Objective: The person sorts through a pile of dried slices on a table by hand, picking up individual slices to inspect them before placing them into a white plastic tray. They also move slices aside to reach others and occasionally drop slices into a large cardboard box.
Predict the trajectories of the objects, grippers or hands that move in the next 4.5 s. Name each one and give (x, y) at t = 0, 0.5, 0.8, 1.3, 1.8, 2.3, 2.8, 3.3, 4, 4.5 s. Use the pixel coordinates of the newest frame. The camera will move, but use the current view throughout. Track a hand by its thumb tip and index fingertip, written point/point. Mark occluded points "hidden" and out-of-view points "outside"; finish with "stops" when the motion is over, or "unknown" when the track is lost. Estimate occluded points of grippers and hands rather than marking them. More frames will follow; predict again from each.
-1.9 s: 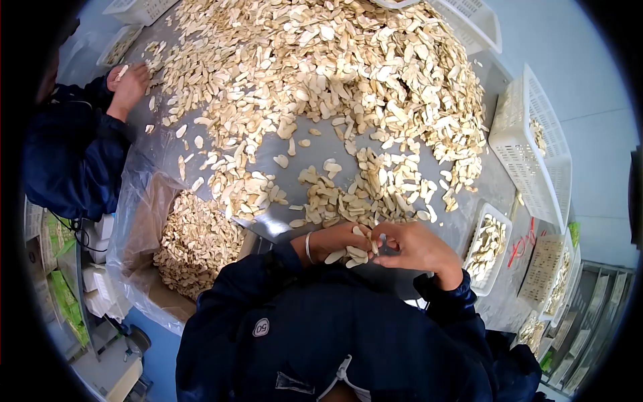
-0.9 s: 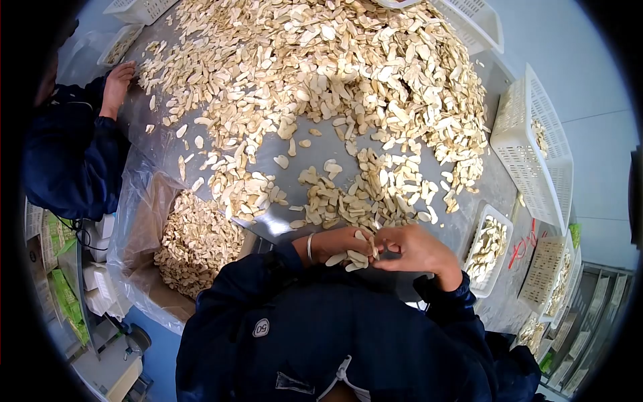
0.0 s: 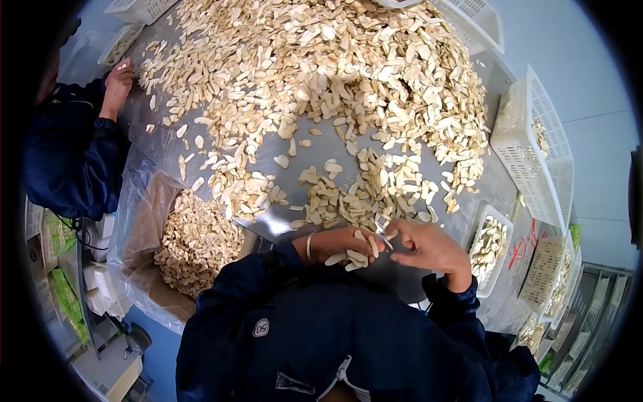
handful of dried slices: (354, 256) (357, 250) (351, 238) (319, 100) (503, 224) hidden hidden hidden hidden hidden
left hand: (372, 253)/(379, 252) (377, 226)/(388, 244) (368, 212)/(380, 230) (324, 69)/(348, 69) (515, 208)/(517, 215) (524, 250)/(523, 249) (378, 196)/(381, 192) (374, 215)/(380, 212) (398, 228)/(406, 243) (395, 288)/(394, 302)
right hand: (397, 258)/(392, 233) (399, 234)/(376, 223) (425, 209)/(408, 199) (418, 214)/(409, 207) (434, 214)/(432, 206) (405, 195)/(399, 188) (484, 213)/(480, 208) (437, 202)/(441, 201) (435, 226)/(437, 214) (433, 222)/(428, 223)

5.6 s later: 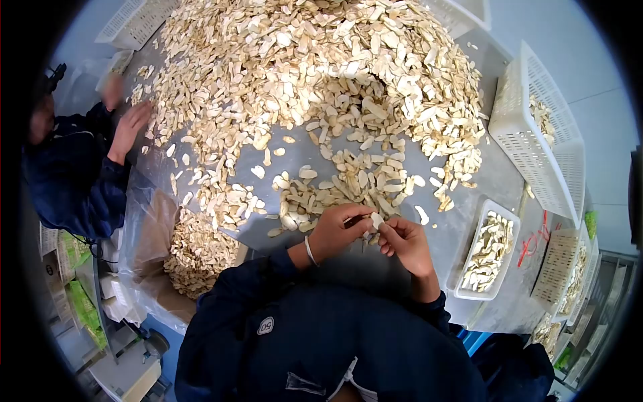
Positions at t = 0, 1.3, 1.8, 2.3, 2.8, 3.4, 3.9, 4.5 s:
small bunch of dried slices: hidden hidden (327, 234) (322, 243) (316, 229) hidden hidden (332, 256)
pale dried slice: hidden hidden hidden hidden (361, 194) (342, 222) (334, 242) hidden
left hand: (369, 221)/(372, 212) (366, 265)/(377, 252) (341, 233)/(343, 213) (338, 244)/(347, 242) (331, 229)/(341, 225) (335, 229)/(340, 229) (328, 238)/(338, 248) (338, 258)/(351, 245)
right hand: (382, 226)/(378, 232) (395, 211)/(397, 205) (375, 211)/(379, 200) (354, 178)/(350, 167) (360, 187)/(359, 198) (342, 228)/(347, 230) (332, 249)/(341, 248) (337, 215)/(337, 200)

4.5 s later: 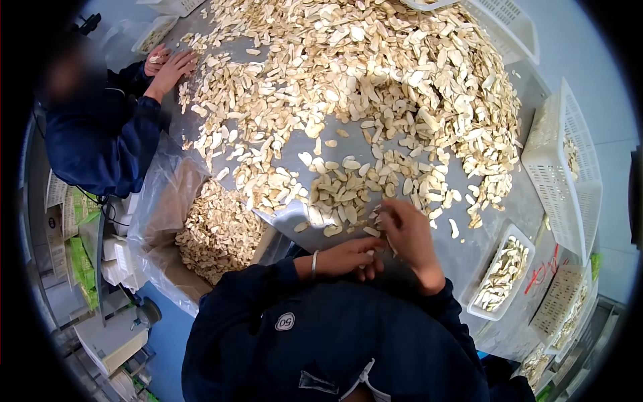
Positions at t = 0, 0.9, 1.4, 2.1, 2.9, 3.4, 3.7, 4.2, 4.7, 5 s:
small bunch of dried slices: (368, 255) (353, 238) (376, 264) (376, 257) stops
curved dried slice: hidden hidden hidden hidden hidden (424, 216) (424, 217) (443, 208) (467, 216) hidden
left hand: (375, 258)/(387, 247) (367, 222)/(378, 217) (393, 254)/(405, 256) (390, 245)/(405, 247) (391, 245)/(404, 245) (391, 245)/(404, 247) (391, 245)/(403, 249) (392, 246)/(402, 248) (392, 245)/(403, 248) (391, 249)/(395, 259)
right hand: (385, 215)/(386, 201) (432, 175)/(431, 164) (449, 174)/(453, 165) (447, 204)/(451, 191) (419, 208)/(420, 202) (432, 214)/(432, 210) (429, 215)/(428, 208) (438, 214)/(422, 215) (467, 220)/(464, 238) (427, 251)/(429, 267)

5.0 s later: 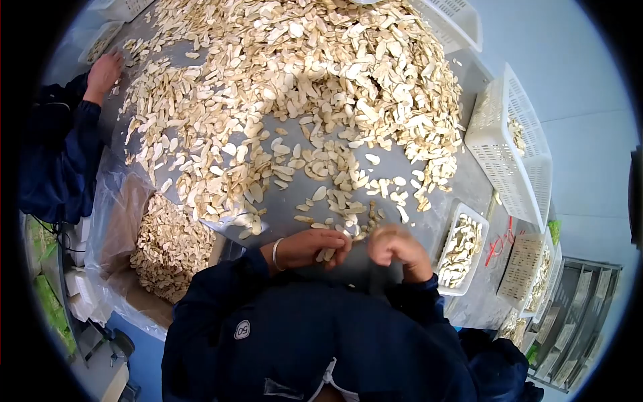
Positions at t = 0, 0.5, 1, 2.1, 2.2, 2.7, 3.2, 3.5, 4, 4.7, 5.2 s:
small dried slice: hidden hidden hidden hidden hidden hidden hidden hidden (346, 187) (361, 188) (359, 184)
left hand: (342, 241)/(348, 251) (344, 269)/(339, 282) (344, 258)/(351, 268) (345, 253)/(351, 262) (345, 252)/(351, 260) (344, 242)/(350, 251) stops
right hand: (379, 239)/(384, 254) (363, 237)/(356, 224) (307, 213)/(307, 184) (312, 139)/(310, 117) (325, 136)/(323, 117) (344, 155)/(336, 145) (344, 179)/(343, 168) (341, 185)/(339, 171) (356, 189)/(348, 178) (364, 191)/(359, 184) (366, 191)/(363, 180)

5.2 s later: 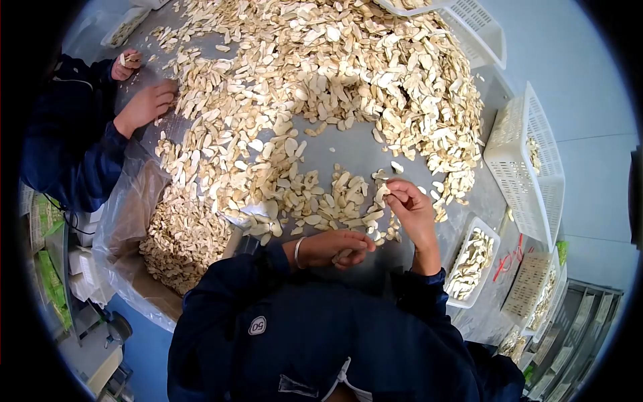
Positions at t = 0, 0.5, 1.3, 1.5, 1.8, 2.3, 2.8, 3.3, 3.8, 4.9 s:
long dried slice: hidden hidden hidden (401, 129) (371, 150) (375, 158) (390, 166) (388, 175) (386, 177) hidden
right hand: (390, 198)/(388, 187) (390, 199)/(387, 193) (381, 168)/(383, 152) (396, 131)/(401, 119) (378, 155)/(379, 157) (387, 167)/(382, 160) (396, 171)/(394, 165) (398, 175)/(397, 166) (395, 176)/(396, 168) (400, 155)/(391, 149)

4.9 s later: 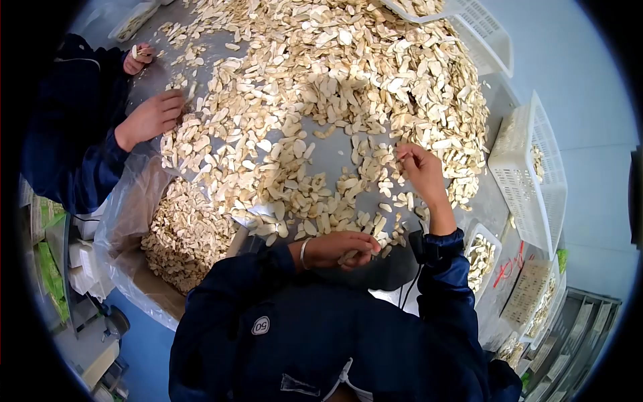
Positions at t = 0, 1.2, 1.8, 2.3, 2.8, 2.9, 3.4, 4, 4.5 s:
thin dried slice: hidden hidden hidden hidden hidden hidden hidden (371, 144) (400, 162)
right hand: (407, 160)/(399, 154) (372, 158)/(374, 159) (372, 184)/(369, 170) (375, 180)/(372, 174) (395, 163)/(393, 153) (390, 169)/(386, 162) (379, 137)/(383, 133) (373, 148)/(374, 140) (408, 147)/(402, 152)

